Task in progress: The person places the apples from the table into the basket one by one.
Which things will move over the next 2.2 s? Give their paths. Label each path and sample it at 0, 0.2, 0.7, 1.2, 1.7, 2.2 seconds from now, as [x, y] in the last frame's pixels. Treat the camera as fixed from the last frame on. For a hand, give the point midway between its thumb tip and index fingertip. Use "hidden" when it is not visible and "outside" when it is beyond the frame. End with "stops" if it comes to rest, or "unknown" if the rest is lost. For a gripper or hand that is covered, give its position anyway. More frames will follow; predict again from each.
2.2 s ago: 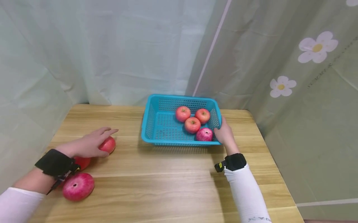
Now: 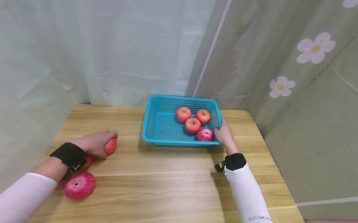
red apple: [109, 146] [109, 145] [110, 144] [124, 131] [147, 127] [173, 131]
left hand: [104, 149] [104, 148] [106, 147] [121, 133] [147, 129] [173, 134]

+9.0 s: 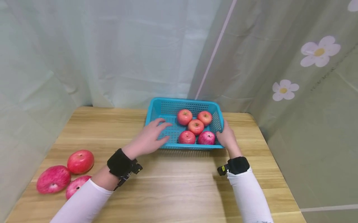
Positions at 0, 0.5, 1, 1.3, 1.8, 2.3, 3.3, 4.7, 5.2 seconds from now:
dark pink streaked apple: [78, 186] [78, 186] [78, 186] [78, 186] [78, 186] [87, 188] [93, 182] [114, 167] [130, 154]
left hand: [164, 131] [137, 139] [106, 164] [97, 180] [92, 197] [91, 194] [95, 186] [113, 171] [128, 157]

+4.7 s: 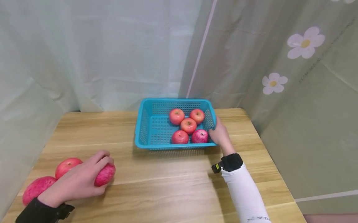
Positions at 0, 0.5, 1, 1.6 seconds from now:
dark pink streaked apple: [103, 174] [119, 159] [142, 142] [164, 129]
left hand: [104, 178] [119, 162] [144, 144] [161, 131]

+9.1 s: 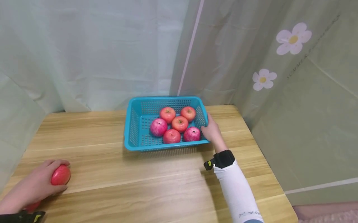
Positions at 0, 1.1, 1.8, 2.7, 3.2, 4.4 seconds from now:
red apple: [60, 175] [60, 170] [118, 128] [147, 120] stops
left hand: [60, 177] [56, 168] [117, 128] [144, 123] [145, 121] [144, 117]

